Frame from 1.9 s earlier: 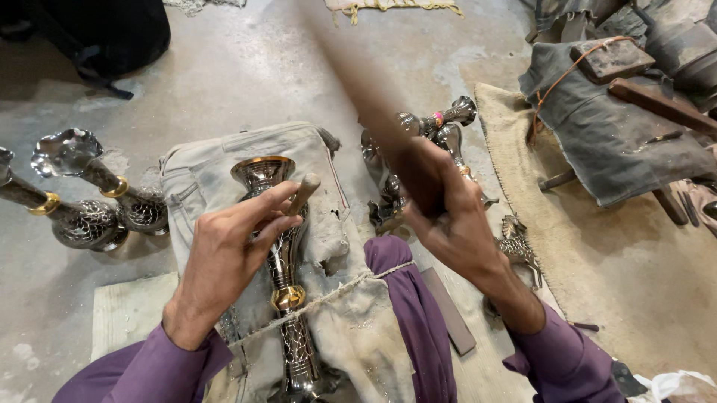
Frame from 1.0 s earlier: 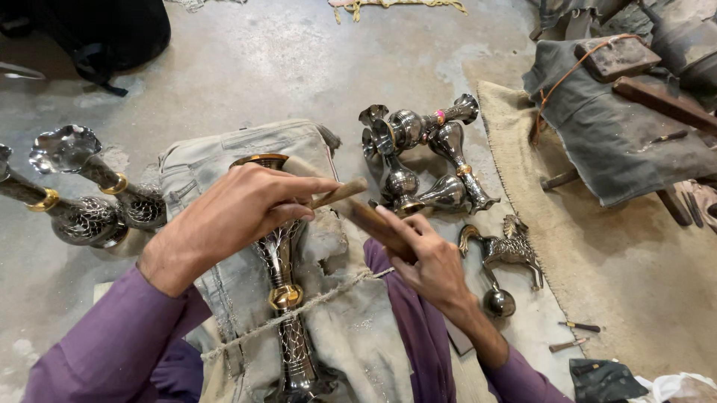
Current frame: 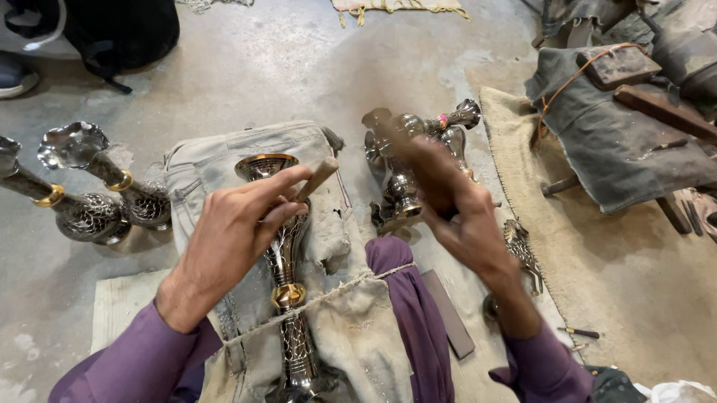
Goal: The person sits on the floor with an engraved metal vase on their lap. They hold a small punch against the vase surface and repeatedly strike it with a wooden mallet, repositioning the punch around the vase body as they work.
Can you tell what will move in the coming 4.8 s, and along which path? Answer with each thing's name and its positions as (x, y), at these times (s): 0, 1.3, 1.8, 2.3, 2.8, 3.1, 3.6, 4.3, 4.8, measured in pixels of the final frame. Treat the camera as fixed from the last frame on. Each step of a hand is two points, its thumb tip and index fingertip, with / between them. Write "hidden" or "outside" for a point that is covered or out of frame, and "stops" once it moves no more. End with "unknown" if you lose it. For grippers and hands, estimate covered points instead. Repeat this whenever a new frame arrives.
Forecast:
small wooden-handled punch: (314, 182) (319, 185) (329, 193) (270, 159) (333, 173) (339, 176) (342, 180) (338, 178) (323, 175)
long wooden mallet stick: (409, 154) (406, 149) (461, 162) (438, 228) (383, 202) (395, 201) (415, 176) (412, 168) (412, 158)
left hand: (301, 210)/(310, 171) (309, 211)/(316, 171) (311, 220)/(333, 183) (284, 189)/(269, 145) (310, 200)/(334, 168) (314, 205)/(344, 168) (320, 205)/(347, 167) (315, 203)/(335, 171) (304, 206)/(321, 165)
right hand: (419, 194)/(429, 141) (423, 195)/(422, 147) (422, 217)/(429, 173) (358, 293)/(365, 261) (400, 254)/(400, 197) (410, 245)/(415, 198) (431, 233)/(447, 181) (429, 231)/(441, 175) (426, 217)/(437, 163)

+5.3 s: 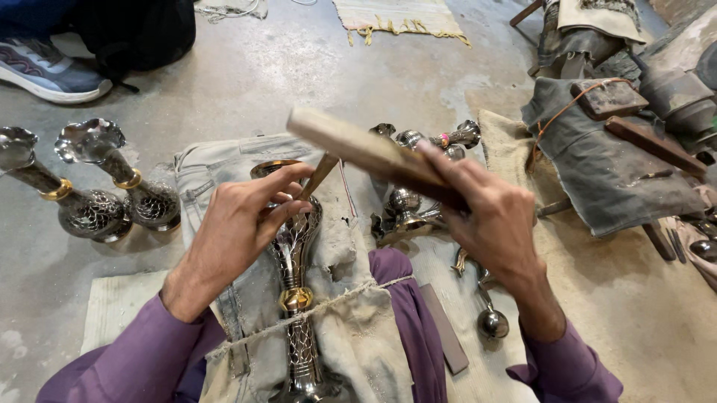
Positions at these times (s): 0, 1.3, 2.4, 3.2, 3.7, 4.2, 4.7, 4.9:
small wooden-handled punch: (317, 178) (279, 195) (296, 176) (341, 202) (348, 212) (345, 220) (339, 200) (335, 193)
long wooden mallet stick: (390, 162) (364, 127) (348, 129) (407, 215) (397, 225) (411, 240) (438, 211) (454, 200)
left hand: (306, 202)/(317, 167) (285, 215)/(274, 183) (295, 208)/(286, 171) (318, 226)/(343, 197) (317, 229)/(348, 206) (317, 232)/(351, 214) (313, 219)/(344, 190) (309, 216)/(332, 188)
right hand: (437, 203)/(426, 143) (423, 171)/(402, 122) (412, 170)/(391, 112) (423, 245)/(433, 208) (404, 266)/(414, 229) (408, 268)/(418, 248) (430, 243)/(443, 214) (434, 246)/(443, 210)

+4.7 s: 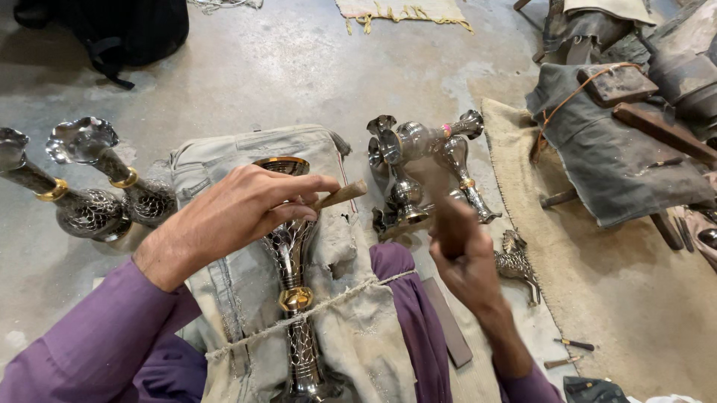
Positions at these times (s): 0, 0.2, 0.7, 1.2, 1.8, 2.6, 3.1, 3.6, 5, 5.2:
small wooden-handled punch: (338, 196) (334, 189) (334, 174) (342, 181) (353, 190) (344, 176) (298, 170) (327, 189) (252, 181) (245, 181)
long wooden mallet stick: (440, 205) (457, 193) (393, 225) (412, 191) (409, 235) (421, 219) (430, 212) (439, 171) (341, 117) (317, 112)
left hand: (313, 216)/(344, 186) (309, 213)/(331, 184) (316, 202)/(336, 164) (320, 210)/(342, 177) (324, 212)/(355, 184) (319, 199)/(341, 179) (292, 202)/(299, 158) (305, 215)/(330, 177) (277, 204)/(249, 174) (276, 202)/(245, 173)
right hand: (432, 238)/(445, 208) (436, 240)/(445, 204) (414, 261)/(410, 218) (434, 237)/(446, 185) (405, 277)/(424, 237) (423, 265)/(431, 226) (394, 280)/(403, 249) (444, 226)/(456, 179) (364, 110)/(309, 82) (362, 117)/(311, 67)

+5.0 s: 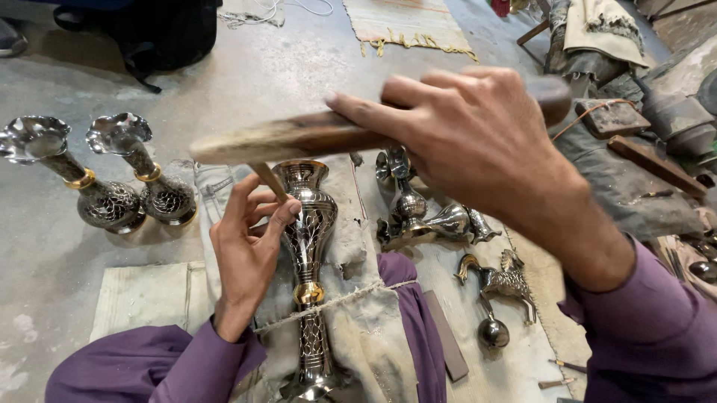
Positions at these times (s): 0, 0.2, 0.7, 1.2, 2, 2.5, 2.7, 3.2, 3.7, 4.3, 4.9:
small wooden-handled punch: (271, 182) (265, 182) (258, 189) (276, 177) (330, 192) (342, 204) (337, 182) (343, 192) (308, 168) (279, 169) (290, 165)
long wooden mallet stick: (364, 128) (344, 122) (304, 95) (323, 102) (401, 176) (409, 214) (418, 205) (413, 201) (398, 132) (363, 100) (386, 122)
left hand: (293, 205)/(269, 175) (292, 204)/(266, 174) (288, 202)/(256, 183) (298, 201)/(275, 168) (315, 217)/(334, 182) (321, 224)/(350, 200) (318, 209)/(340, 173) (324, 214)/(350, 186) (306, 194)/(309, 157) (301, 193)/(274, 161) (307, 193)/(288, 158)
right hand: (386, 122)/(339, 94) (383, 129)/(342, 81) (389, 111)/(339, 64) (400, 130)/(358, 69) (424, 221)/(424, 172) (442, 251)/(453, 211) (433, 251)/(440, 206) (448, 238)/(454, 191) (431, 169)/(422, 106) (419, 118)/(367, 68) (426, 122)/(374, 86)

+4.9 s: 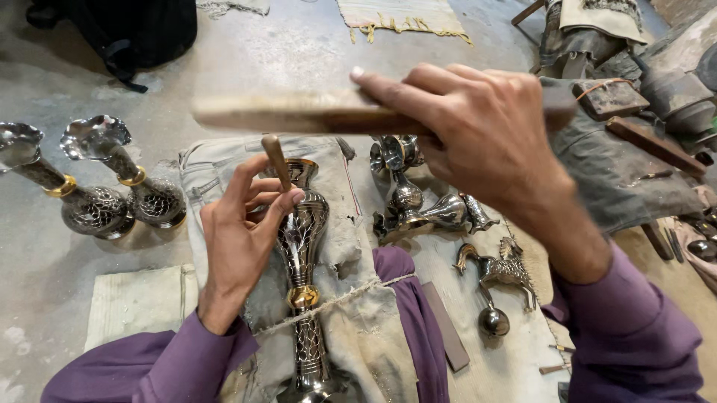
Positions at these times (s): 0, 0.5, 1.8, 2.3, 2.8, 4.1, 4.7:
small wooden-handled punch: (278, 163) (297, 163) (318, 165) (307, 160) (243, 171) (267, 167) (321, 180)
long wooden mallet stick: (375, 114) (385, 104) (403, 143) (445, 113) (383, 183) (356, 108) (395, 130)
left hand: (297, 191)/(275, 156) (301, 196)/(291, 153) (305, 196)/(320, 150) (312, 193)/(302, 150) (269, 194)/(239, 160) (288, 195)/(268, 158) (300, 206)/(322, 171)
right hand: (418, 112)/(361, 77) (436, 137)/(419, 86) (459, 184)/(444, 127) (457, 169)/(454, 107) (435, 199)/(405, 150) (385, 106)/(342, 74) (444, 179)/(441, 125)

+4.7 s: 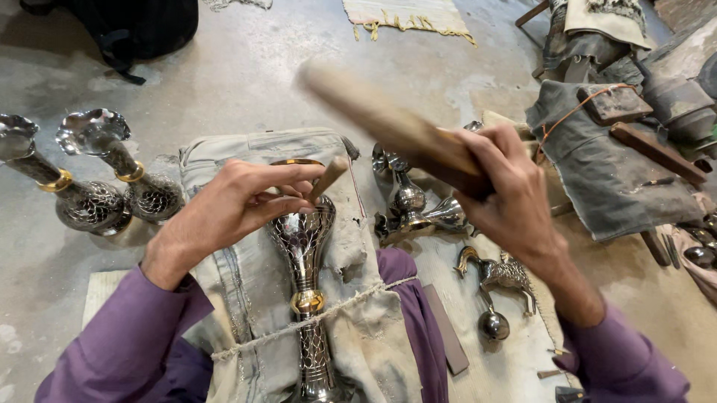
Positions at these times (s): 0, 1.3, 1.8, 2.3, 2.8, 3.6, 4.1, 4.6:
small wooden-handled punch: (326, 181) (305, 177) (271, 168) (241, 186) (235, 188) (239, 189) (239, 191) (236, 195)
long wooden mallet stick: (403, 132) (385, 130) (345, 102) (295, 93) (242, 74) (365, 100) (348, 100) (369, 109)
left hand: (304, 207)/(327, 172) (296, 204)/(304, 158) (288, 198)/(269, 160) (274, 207)/(240, 178) (271, 206)/(230, 178) (270, 212)/(243, 174) (273, 211)/(240, 177) (272, 211)/(237, 185)
right hand: (451, 183)/(451, 128) (436, 156)/(419, 106) (404, 118)/(357, 75) (348, 72)/(271, 55) (334, 62)/(222, 19) (359, 64)/(291, 64) (344, 75)/(278, 63) (336, 93)/(275, 76)

